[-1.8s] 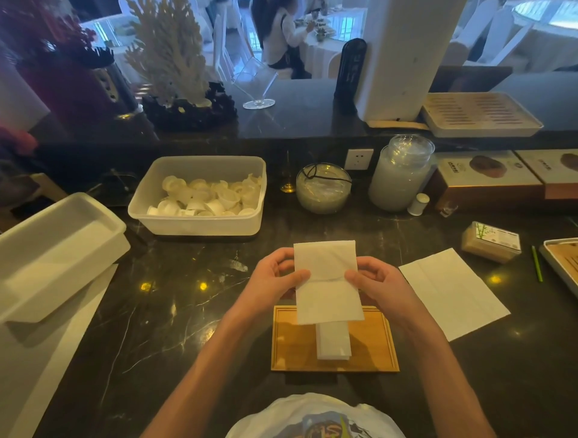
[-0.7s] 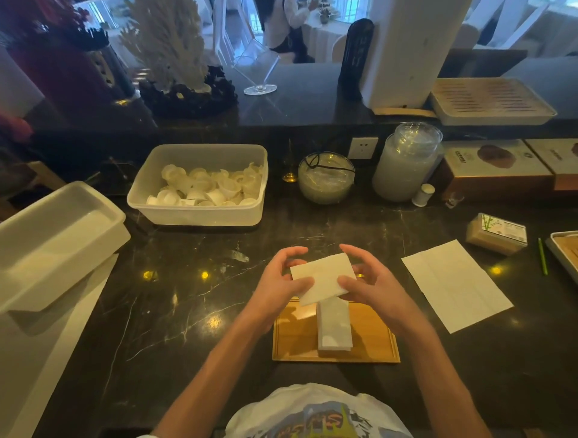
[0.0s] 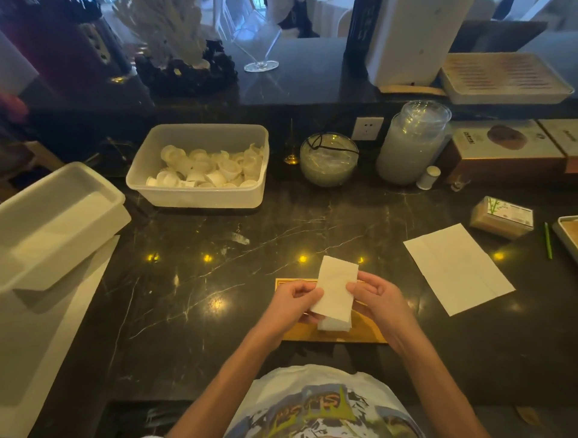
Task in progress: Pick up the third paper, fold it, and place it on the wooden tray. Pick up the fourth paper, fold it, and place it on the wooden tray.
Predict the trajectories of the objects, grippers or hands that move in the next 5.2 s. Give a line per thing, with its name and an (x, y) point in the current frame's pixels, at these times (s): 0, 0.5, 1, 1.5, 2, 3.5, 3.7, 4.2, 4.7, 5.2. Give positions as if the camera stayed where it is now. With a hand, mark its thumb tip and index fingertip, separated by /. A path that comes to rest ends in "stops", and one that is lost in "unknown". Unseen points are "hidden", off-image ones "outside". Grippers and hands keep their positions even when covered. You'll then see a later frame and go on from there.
white paper napkin: (335, 289) (337, 303) (335, 303) (335, 304) stops
white paper napkin: (458, 268) (458, 268) (458, 268) (458, 268) (458, 268) (462, 266) (466, 272) (340, 276) (258, 280) (316, 286)
left hand: (321, 290)/(324, 292) (325, 308)/(324, 311) (323, 301)/(318, 311) (334, 306)/(329, 293) (324, 308)/(320, 282) (434, 273)/(425, 274) (436, 260)/(436, 262) (325, 269)/(334, 255) (241, 263)/(250, 245) (277, 265)/(274, 236)
right hand: (347, 286)/(348, 271) (350, 296)/(353, 278) (354, 296)/(356, 284) (358, 293)/(340, 293) (351, 308)/(349, 285) (506, 281)/(501, 285) (491, 299)/(493, 298) (374, 264)/(375, 253) (283, 262)/(284, 252) (349, 283)/(353, 228)

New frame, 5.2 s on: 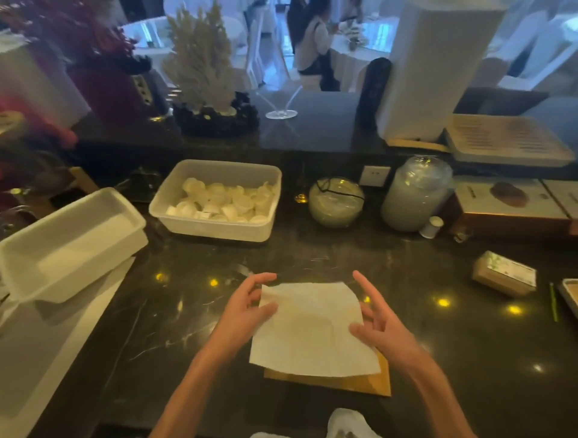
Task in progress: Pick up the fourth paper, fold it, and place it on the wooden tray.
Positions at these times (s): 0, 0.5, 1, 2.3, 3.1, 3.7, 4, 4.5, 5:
white paper napkin: (312, 329) (375, 319) (375, 320) (383, 298) (366, 300) (367, 302) (366, 302) (370, 300) (382, 309)
left hand: (278, 303)/(278, 276) (332, 299)/(346, 286) (317, 304)/(334, 310) (383, 276)/(384, 271) (355, 276)/(360, 275) (351, 277)/(360, 281) (349, 276)/(359, 281) (350, 281)/(356, 275) (354, 274)/(361, 273)
right hand: (344, 328)/(352, 275) (417, 316)/(411, 304) (419, 323)/(440, 288) (441, 238)/(411, 230) (395, 278)/(388, 275) (392, 283)/(387, 281) (391, 282)/(386, 280) (394, 285)/(390, 277) (404, 278)/(399, 276)

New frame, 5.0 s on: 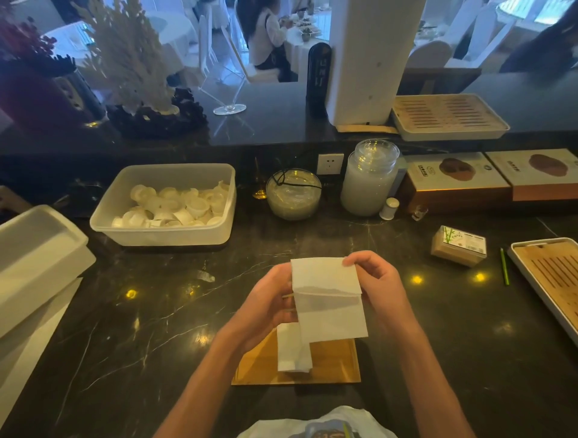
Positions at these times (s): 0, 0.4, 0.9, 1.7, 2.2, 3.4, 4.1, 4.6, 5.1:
white paper napkin: (328, 299) (326, 300) (320, 298) (323, 298) (321, 297) (308, 306) (303, 314) (298, 336) (292, 343)
left hand: (296, 267)/(307, 265) (304, 282)/(309, 269) (302, 282)/(302, 271) (299, 286)/(304, 278) (305, 295)/(301, 277) (293, 294)/(302, 296) (287, 295)/(294, 300) (284, 322)/(287, 320) (274, 335)/(274, 339)
right hand: (348, 264)/(342, 263) (348, 258)/(341, 252) (329, 291)/(329, 273) (337, 285)/(329, 288) (345, 277)/(330, 277) (323, 294)/(321, 288) (318, 297)/(313, 302) (314, 322)/(311, 317) (308, 330)/(306, 321)

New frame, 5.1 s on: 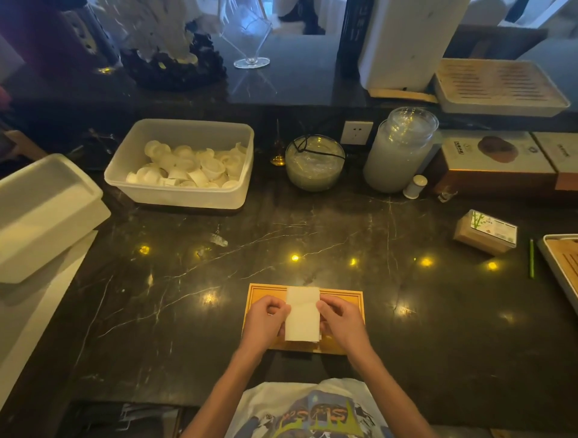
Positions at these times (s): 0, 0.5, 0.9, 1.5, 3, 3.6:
white paper napkin: (303, 313) (304, 314) (305, 314) (305, 316) (307, 219) (307, 216)
rectangular wooden tray: (304, 319) (304, 319) (304, 319) (304, 319) (309, 226) (309, 222)
left hand: (286, 305)/(285, 308) (284, 299)/(282, 303) (298, 305)/(303, 298) (298, 303)/(304, 300) (264, 221)/(266, 227) (282, 260)/(273, 238)
right hand: (320, 303)/(318, 294) (329, 304)/(327, 295) (325, 297)/(303, 300) (325, 299)/(302, 302) (359, 210)/(343, 218) (335, 264)/(347, 243)

